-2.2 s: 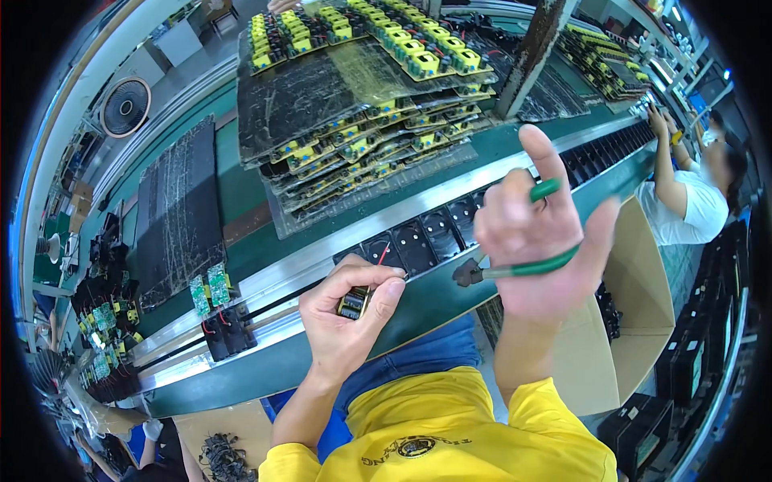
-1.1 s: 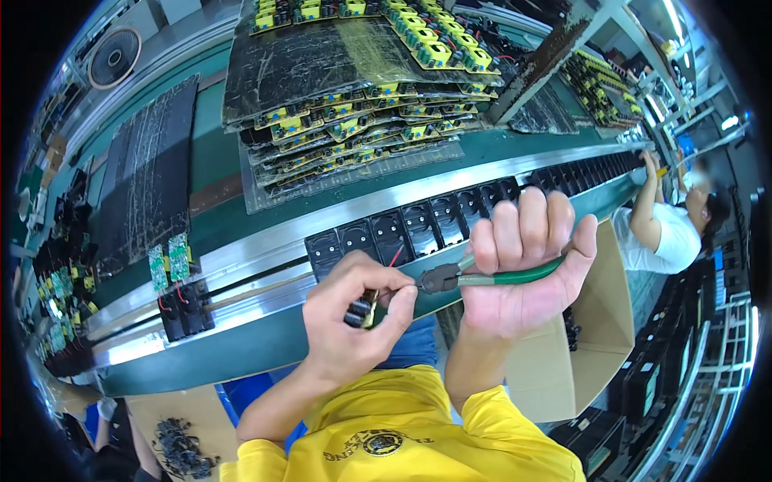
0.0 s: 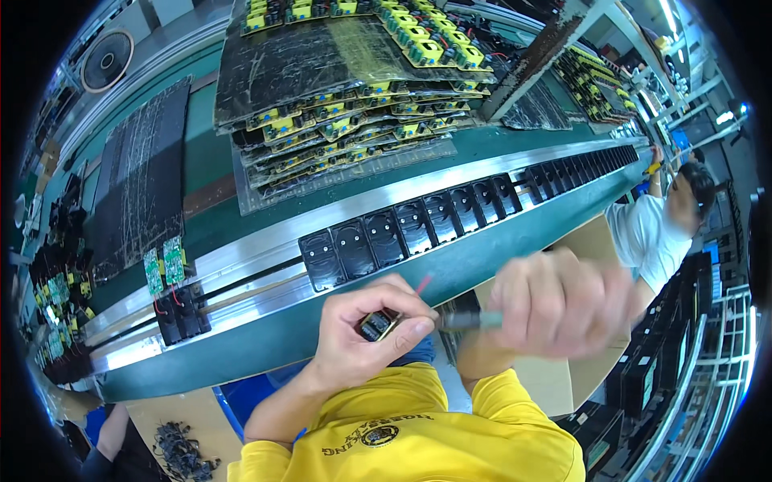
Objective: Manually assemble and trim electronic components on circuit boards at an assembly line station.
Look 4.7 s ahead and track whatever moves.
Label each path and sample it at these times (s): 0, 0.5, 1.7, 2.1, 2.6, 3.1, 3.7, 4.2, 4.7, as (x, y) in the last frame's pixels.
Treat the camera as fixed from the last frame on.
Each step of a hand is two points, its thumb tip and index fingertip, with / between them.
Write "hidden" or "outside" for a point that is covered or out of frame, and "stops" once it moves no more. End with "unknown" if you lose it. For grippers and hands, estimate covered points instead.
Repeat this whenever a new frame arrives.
green-handled cutting pliers: (482, 319) (475, 286) (478, 293) (476, 298) (482, 299) (452, 371) (501, 292) (430, 284) (374, 282)
small circuit board with wires: (378, 324) (359, 324) (373, 327) (375, 330) (386, 340) (391, 362) (361, 318) (337, 317) (270, 251)
left hand: (431, 327)/(434, 319) (401, 303)/(398, 290) (418, 311)/(413, 300) (417, 312)/(414, 302) (421, 313)/(421, 306) (427, 348)/(432, 355) (376, 274)/(387, 286) (344, 274)/(353, 277) (298, 248)/(292, 247)
right hand: (625, 352)/(580, 371) (574, 239)/(562, 229) (582, 240)/(566, 262) (586, 251)/(564, 280) (600, 244)/(575, 281) (620, 450)/(567, 436) (504, 295)/(509, 233) (370, 289)/(368, 266) (351, 285)/(345, 270)

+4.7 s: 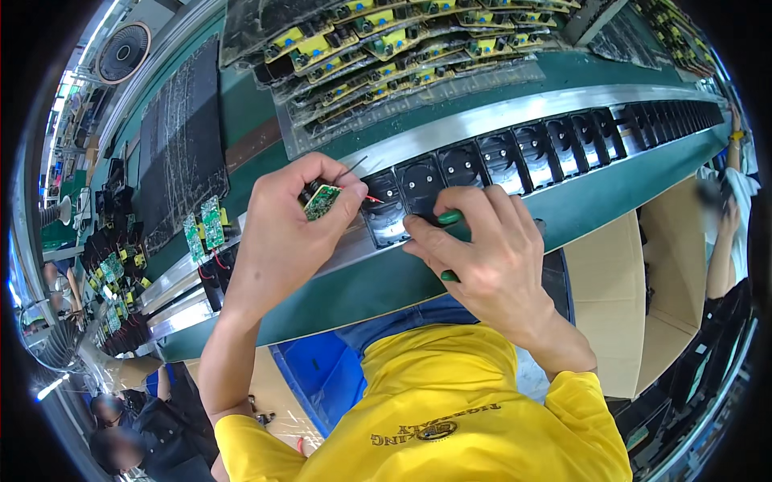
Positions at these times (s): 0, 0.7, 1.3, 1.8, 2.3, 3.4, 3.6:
green-handled cutting pliers: (451, 235) (449, 235) (462, 285) (400, 165) (389, 165) (453, 231) (453, 229)
small circuit board with wires: (320, 200) (319, 203) (325, 206) (340, 213) (343, 211) (349, 198) (346, 197)
left hand: (354, 194)/(347, 193) (346, 200)/(338, 197) (349, 205)/(350, 198) (348, 202)/(360, 198) (350, 198)/(357, 198) (365, 192)/(365, 184) (365, 194)/(366, 186)
right hand: (423, 236)/(415, 219) (418, 239)/(410, 225) (398, 260)/(401, 189) (448, 60)/(375, 90) (408, 69)/(361, 83) (427, 235)/(415, 222) (427, 233)/(415, 222)

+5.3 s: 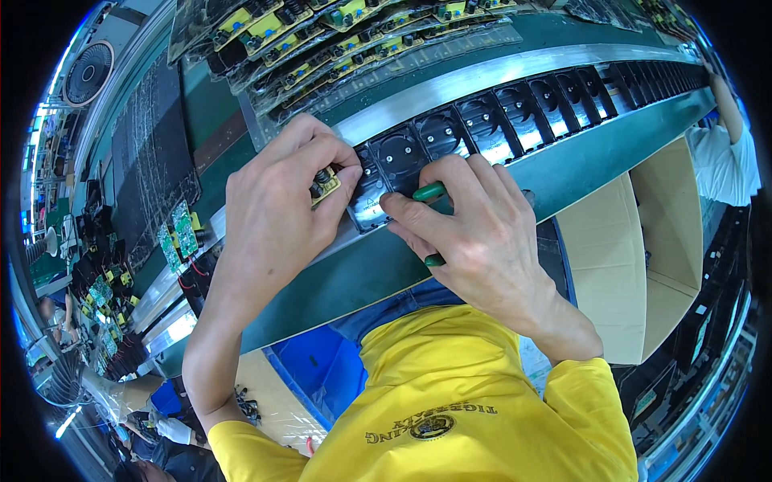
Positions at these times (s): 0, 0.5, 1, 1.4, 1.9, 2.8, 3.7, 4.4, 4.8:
green-handled cutting pliers: (433, 202) (431, 202) (427, 200) (450, 194) (441, 189) (441, 181) (428, 190) (383, 135) (362, 129)
small circuit board with wires: (323, 186) (341, 186) (342, 193) hidden hidden hidden hidden (334, 196) (332, 194)
left hand: (337, 180)/(335, 173) (349, 171)/(344, 172) (353, 176)/(350, 175) (367, 168)/(363, 165) (374, 160)/(368, 160) (378, 161)/(372, 158) (366, 169)/(368, 160) (359, 190)/(354, 190) (358, 188)/(353, 187)
right hand: (411, 216)/(396, 203) (412, 215)/(398, 202) (413, 215)/(397, 203) (422, 213)/(408, 198) (429, 204)/(418, 199) (433, 202)/(421, 197) (428, 209)/(415, 203) (422, 24)/(348, 63) (353, 40)/(321, 68)

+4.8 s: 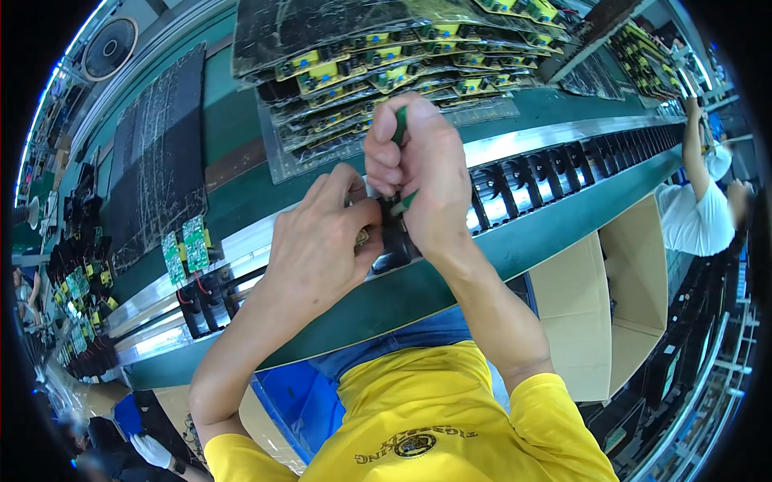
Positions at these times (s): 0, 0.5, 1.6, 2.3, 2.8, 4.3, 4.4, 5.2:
green-handled cutting pliers: (401, 187) (438, 238) (576, 168) (616, 179) (547, 200) (433, 249) stops
small circuit board with wires: (362, 236) (368, 230) hidden (208, 234) stops
small circuit board with wires: hidden hidden hidden (524, 164) (395, 186) (304, 224) (302, 225) (303, 233)
black plastic housing: (391, 241) (383, 249) (234, 292) stops
row of black plastic housings: (521, 183) (521, 183) (469, 190) (479, 188) stops
left hand: (370, 233)/(367, 232) (353, 235)/(360, 216) (467, 32)/outside (513, 188)/(551, 107) (414, 218)/(414, 80) (342, 222)/(336, 218) (339, 221)/(334, 216) (338, 228)/(333, 226)
right hand: (408, 111)/(374, 127) (404, 268)/(396, 242) (545, 170)/(555, 168) (563, 168)/(572, 130) (459, 222)/(475, 175) (401, 262)/(403, 247) stops

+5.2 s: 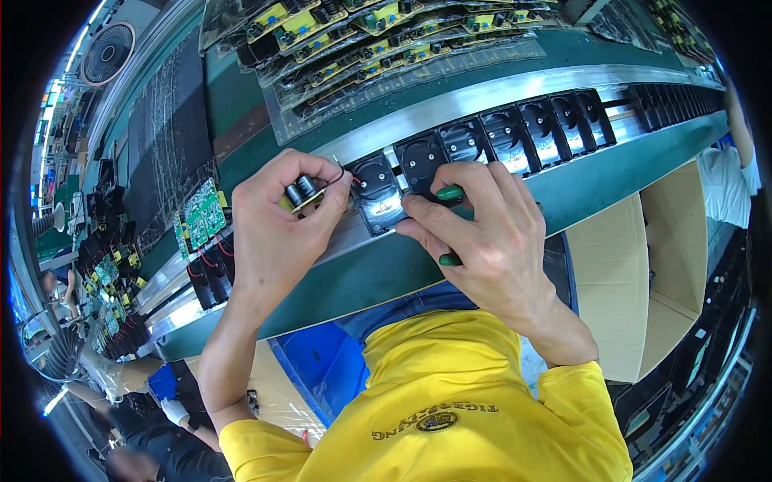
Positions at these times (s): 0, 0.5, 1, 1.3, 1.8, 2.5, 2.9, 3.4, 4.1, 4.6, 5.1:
green-handled cutting pliers: (451, 202) (451, 201) (428, 139) (407, 138) (448, 136) (404, 170) (472, 196) (469, 196) (462, 186) (510, 249) (413, 139)
small circuit board with wires: (303, 194) (313, 197) (332, 201) (336, 199) (330, 195) (323, 196) (347, 187) (362, 185) (374, 185) (377, 186) (366, 200)
left hand: (341, 185)/(334, 185) (342, 191)/(339, 188) (342, 188)/(359, 181) (345, 185)/(359, 180) (352, 189)/(360, 182) (364, 189)/(365, 181) (371, 175)/(374, 169) (375, 169)/(374, 168) (385, 171)/(384, 168) (381, 171)/(382, 166) (376, 187)/(371, 180)
right hand: (416, 218)/(415, 203) (417, 218)/(414, 196) (465, 18)/(368, 55) (446, 29)/(379, 63) (368, 87)/(356, 102) (408, 186)/(404, 172) (430, 214)/(435, 195) (430, 214)/(435, 196) (434, 210)/(437, 193) (425, 194)/(424, 158) (445, 38)/(377, 67)

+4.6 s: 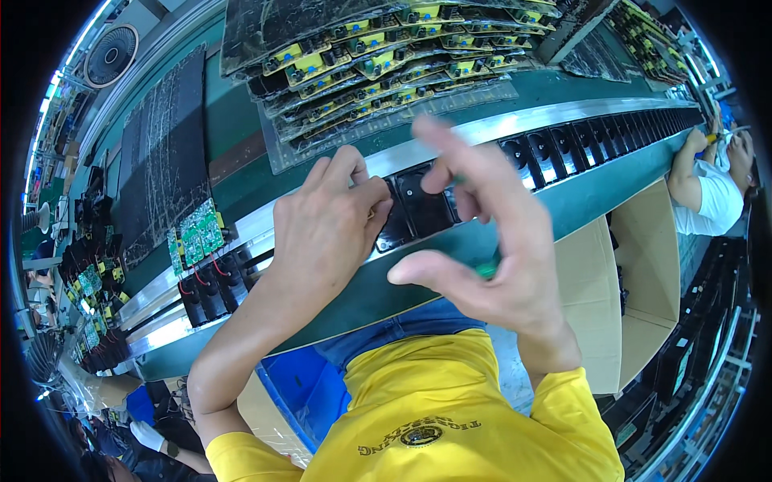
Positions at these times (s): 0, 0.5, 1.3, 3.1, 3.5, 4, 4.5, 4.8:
green-handled cutting pliers: (485, 265) (404, 175) (438, 243) hidden (626, 147) (629, 174) (537, 191) (552, 206)
small circuit board with wires: (209, 225) (209, 225) (209, 225) (105, 314) (93, 327) stops
small circuit board with wires: (370, 214) (360, 226) hidden (116, 303) (107, 317) stops
small circuit board with wires: hidden hidden hidden hidden hidden outside (439, 211) (344, 225)
black plastic housing: (392, 219) (392, 219) (380, 221) hidden (131, 345) stops
circuit board wired to black housing: (185, 278) (185, 278) (185, 278) (97, 343) (74, 366) stops
circuit board wired to black housing: (201, 268) (201, 268) (201, 268) (104, 339) (88, 353) stops
row of black plastic housings: (507, 169) (507, 169) (507, 169) (496, 178) (476, 178) (503, 172) stops
left hand: (369, 203)/(371, 199) (365, 217)/(360, 210) (366, 228)/(364, 207) (152, 302)/(141, 287) (373, 12)/outside (450, 7)/outside (431, 220)/(481, 86) (384, 225)/(392, 178)
right hand: (413, 220)/(412, 191) (436, 90)/(378, 111) (398, 259)/(387, 237) (566, 101)/(548, 63) (608, 144)/(613, 144) (586, 171)/(599, 142) (458, 205)/(449, 189) (446, 225)/(456, 214)

